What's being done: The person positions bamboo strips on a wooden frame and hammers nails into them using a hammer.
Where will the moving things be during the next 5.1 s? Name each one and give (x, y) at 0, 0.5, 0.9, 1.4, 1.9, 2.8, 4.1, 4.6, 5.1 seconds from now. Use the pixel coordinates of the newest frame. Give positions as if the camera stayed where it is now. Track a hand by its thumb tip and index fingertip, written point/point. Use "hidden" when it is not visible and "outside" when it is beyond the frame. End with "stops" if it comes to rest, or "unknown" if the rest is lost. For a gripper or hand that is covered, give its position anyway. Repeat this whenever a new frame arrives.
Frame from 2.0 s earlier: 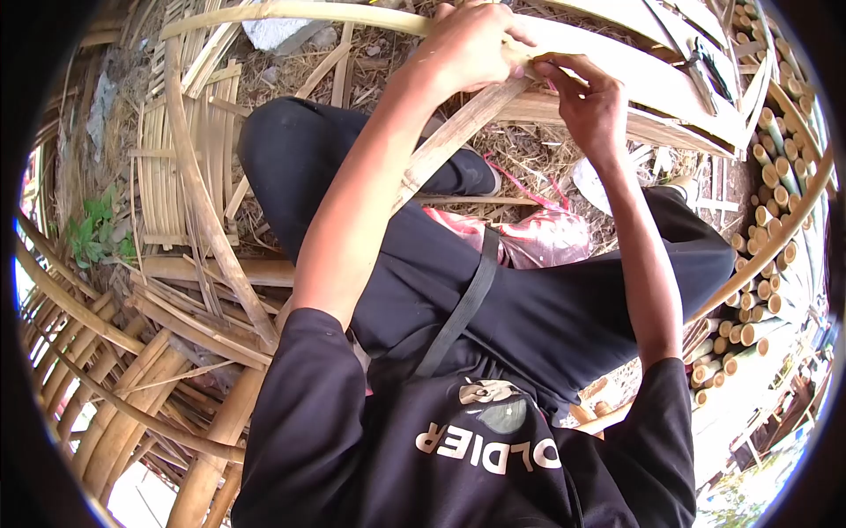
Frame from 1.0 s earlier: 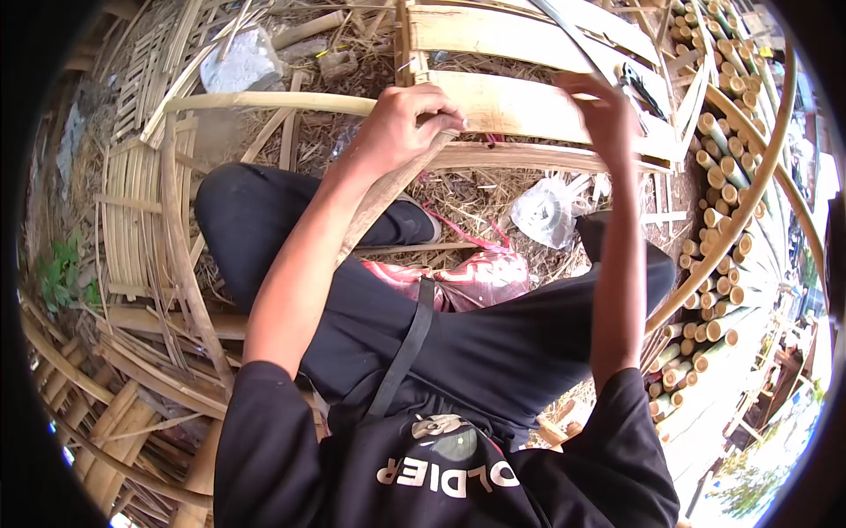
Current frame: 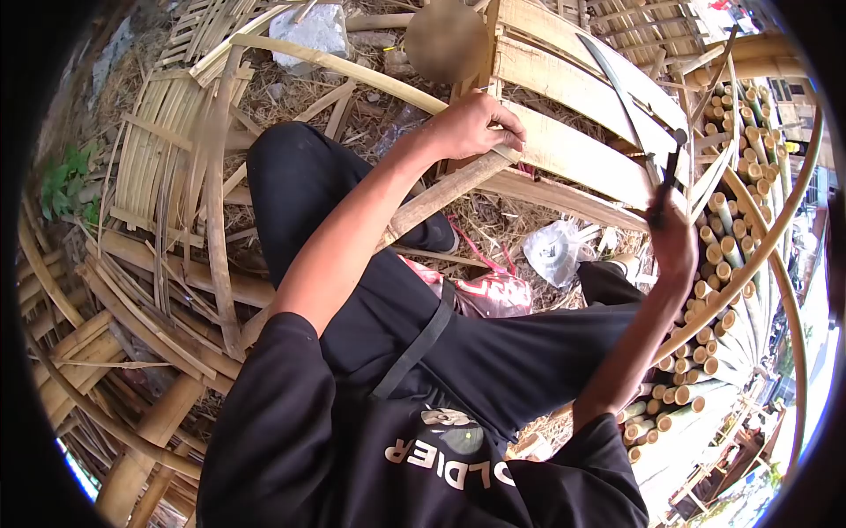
black claw hammer: (669, 172) (585, 175) (563, 175) (562, 175) (559, 182) (551, 182) (561, 186) (578, 187) (573, 185)
right hand: (655, 201)/(664, 183) (568, 204)/(573, 199) (551, 208)/(563, 200) (551, 203)/(569, 189) (544, 211)/(567, 194) (541, 213)/(560, 208) (541, 208)/(565, 203) (551, 210)/(570, 211) (549, 207)/(571, 205)

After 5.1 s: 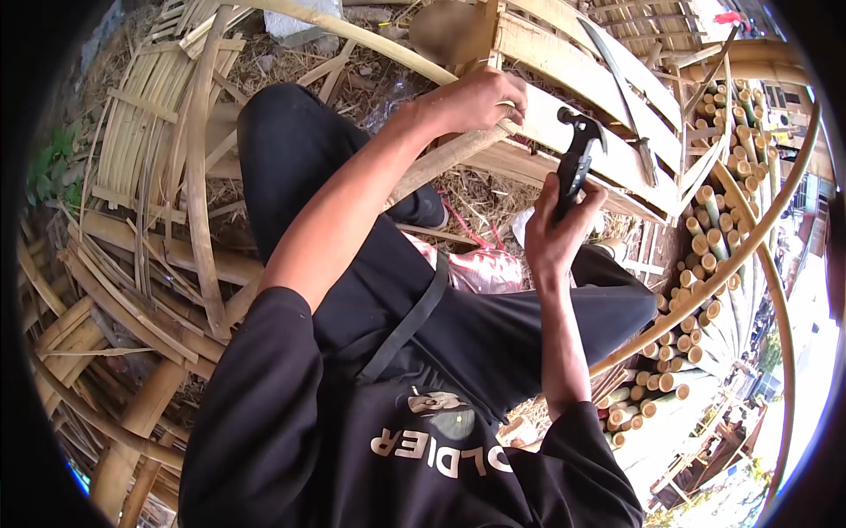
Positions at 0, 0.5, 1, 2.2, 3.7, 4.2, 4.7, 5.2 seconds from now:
black claw hammer: (576, 154) (537, 128) (537, 125) (556, 124) (544, 116) (569, 112) (535, 103) (541, 100)
frame of bamboo strips: (443, 158) (435, 161) (429, 156) (420, 152) (424, 152) (425, 150) (423, 152) (427, 146)
left hand: (518, 117)/(523, 112) (516, 117)/(523, 111) (510, 111)/(513, 106) (500, 95)/(506, 89) (503, 94)/(507, 85) (494, 100)/(501, 91) (502, 100)/(507, 92) (505, 95)/(511, 86)
right hand: (551, 176)/(572, 176) (509, 133)/(510, 147) (510, 128)/(510, 136) (542, 147)/(542, 166) (534, 139)/(546, 151) (544, 134)/(553, 155) (507, 116)/(519, 131) (507, 112)/(513, 123)

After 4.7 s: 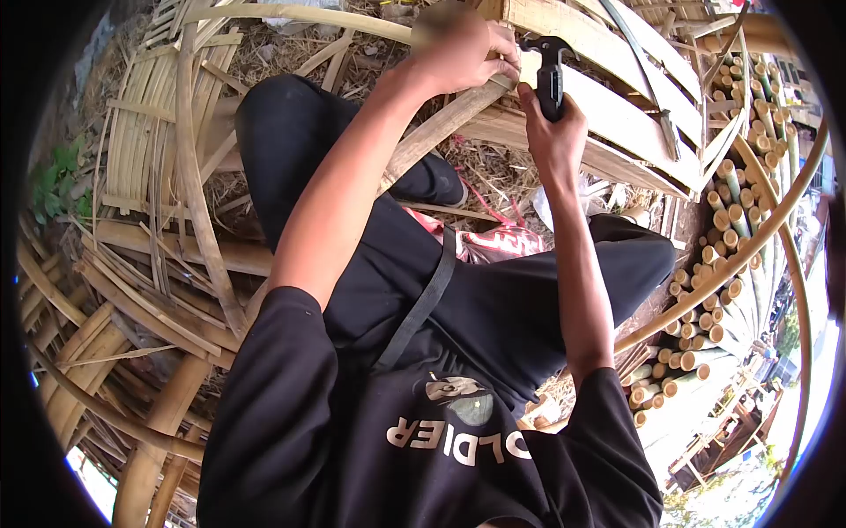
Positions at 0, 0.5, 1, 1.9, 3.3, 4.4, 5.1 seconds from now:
black claw hammer: (550, 74) (557, 71) (560, 70) (557, 58) (627, 97) (589, 67) (629, 104)
left hand: (515, 72)/(520, 64) (518, 67)/(523, 57) (512, 63)/(520, 57) (512, 65)/(527, 58) (487, 35)/(456, 49) (480, 42)/(454, 47) (478, 36)/(451, 38)
right hand: (521, 89)/(535, 104) (521, 84)/(528, 96) (545, 83)/(543, 105) (526, 65)/(528, 84) (598, 108)/(589, 107) (569, 98)/(578, 105) (615, 111)/(594, 124)

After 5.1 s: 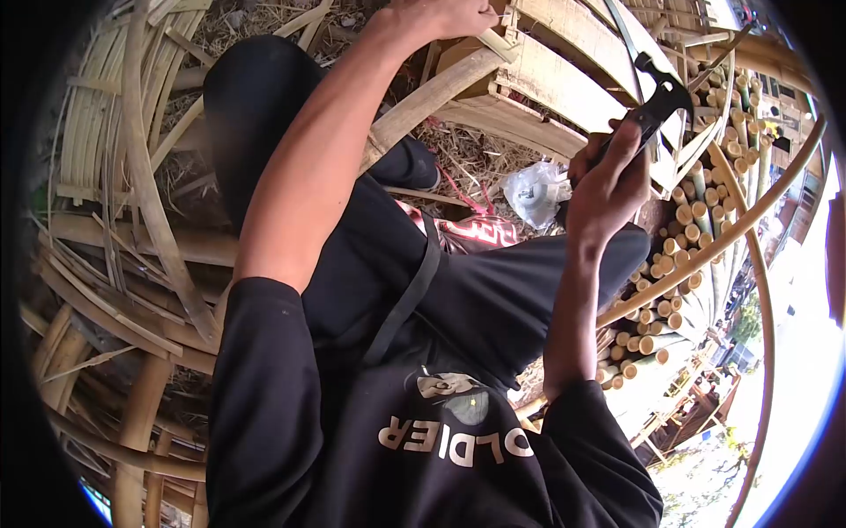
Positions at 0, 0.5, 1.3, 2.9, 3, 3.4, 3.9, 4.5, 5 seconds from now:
black claw hammer: (648, 119) (618, 142) (590, 127) (578, 97) (620, 83) (564, 66) (570, 66) (595, 140) (577, 146)
frame of bamboo strips: (426, 102) (420, 94) (422, 107) (425, 108) (431, 110) (429, 108) (432, 109) (413, 70) (440, 26)
left hand: (487, 17)/(456, 16) (494, 5)/(455, 9) (498, 20)/(460, 21) (494, 29)/(466, 29) (486, 17)/(457, 17) (490, 22)/(468, 20) (486, 19)/(463, 15) outside outside
right hand: (635, 124)/(605, 130) (602, 149)/(589, 152) (575, 137)/(561, 147) (554, 99)/(569, 114) (571, 94)/(570, 112) (561, 103)/(559, 86) (569, 95)/(581, 103) (597, 138)/(564, 164) (571, 150)/(557, 176)

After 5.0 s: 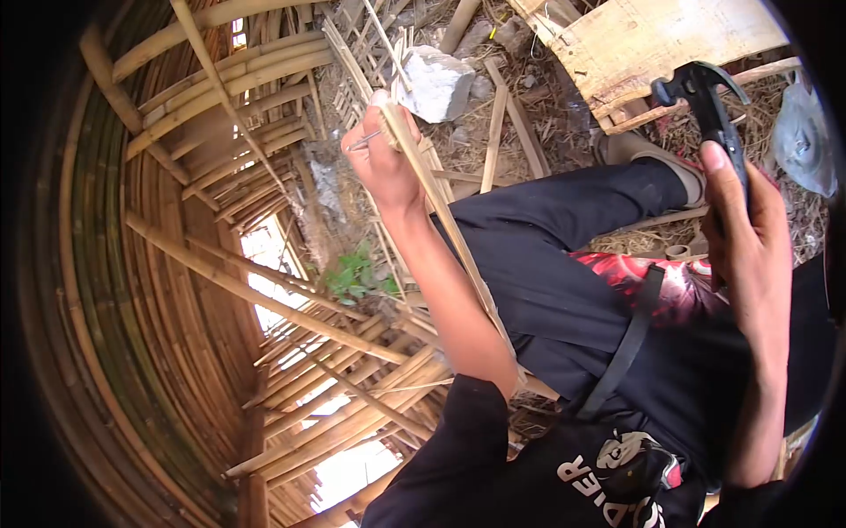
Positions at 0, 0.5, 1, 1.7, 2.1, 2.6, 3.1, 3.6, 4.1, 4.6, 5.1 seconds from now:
black claw hammer: (718, 129) (740, 104) (701, 109) (582, 98) (528, 89) (494, 35) (568, 10) (549, 79) (581, 90) (593, 90) (604, 91)
frame of bamboo strips: (440, 211) (513, 180) (553, 197) (566, 195) (576, 190) (582, 185) (581, 179) (579, 184) (585, 182) (583, 185) (581, 189)
left hand: (375, 96)/(402, 114) (435, 67)/(454, 107) (502, 65)/(510, 94) (514, 66)/(518, 88) (515, 66)/(517, 90) (508, 67)/(518, 81) (509, 68)/(519, 86) (500, 66)/(512, 83) (515, 61)/(523, 85) unknown
right hand: (708, 152)/(715, 206) (736, 126)/(738, 187) (699, 130)/(715, 196) (568, 138)/(647, 155) (520, 134)/(582, 118) (524, 98)/(597, 112) (601, 85)/(641, 98) (577, 101)/(607, 89) (585, 121)/(640, 111) unknown

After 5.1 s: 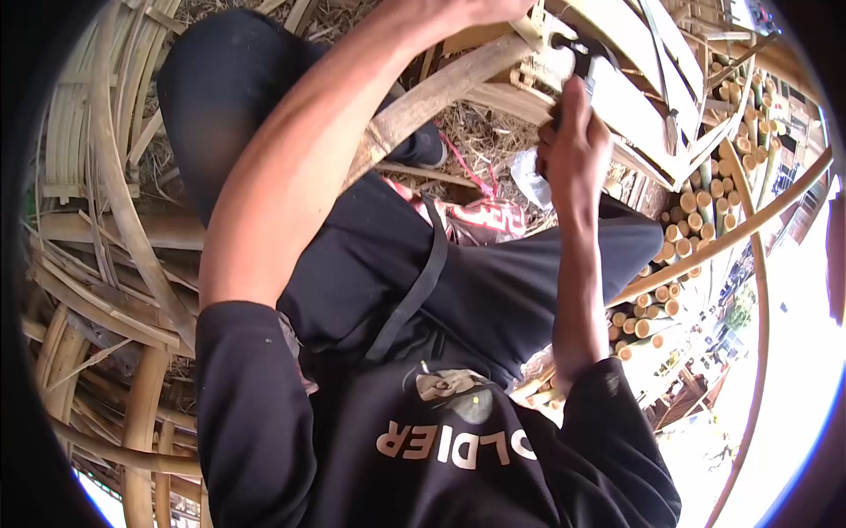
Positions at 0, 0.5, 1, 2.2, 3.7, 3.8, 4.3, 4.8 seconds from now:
black claw hammer: (582, 73) (633, 130) (697, 91) (615, 154) (596, 150) (590, 144) (579, 136) (575, 131)
frame of bamboo strips: (432, 96) (431, 86) (418, 98) (515, 51) (499, 23) (503, 25) (502, 18) (516, 17)
left hand: outside outside outside (526, 44)/(457, 66) (505, 10)/(447, 18) (508, 10)/(450, 15) (505, 4)/(448, 1) outside
right hand: (570, 91)/(545, 122) (631, 139)/(589, 153) (678, 95)/(629, 114) (612, 158)/(576, 187) (590, 151)/(566, 188) (584, 148)/(561, 183) (575, 140)/(548, 175) (575, 139)/(552, 175)

